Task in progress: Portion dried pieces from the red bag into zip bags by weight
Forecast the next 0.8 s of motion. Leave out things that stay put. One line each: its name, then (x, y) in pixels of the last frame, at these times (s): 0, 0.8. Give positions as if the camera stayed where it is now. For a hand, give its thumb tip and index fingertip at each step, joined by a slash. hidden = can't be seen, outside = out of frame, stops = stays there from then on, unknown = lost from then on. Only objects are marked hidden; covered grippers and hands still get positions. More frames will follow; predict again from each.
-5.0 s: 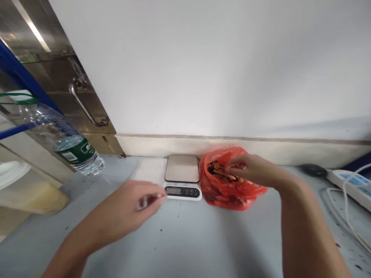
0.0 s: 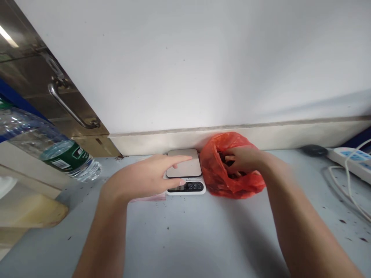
left hand: (185, 178)/(185, 161) (166, 170)/(168, 154)

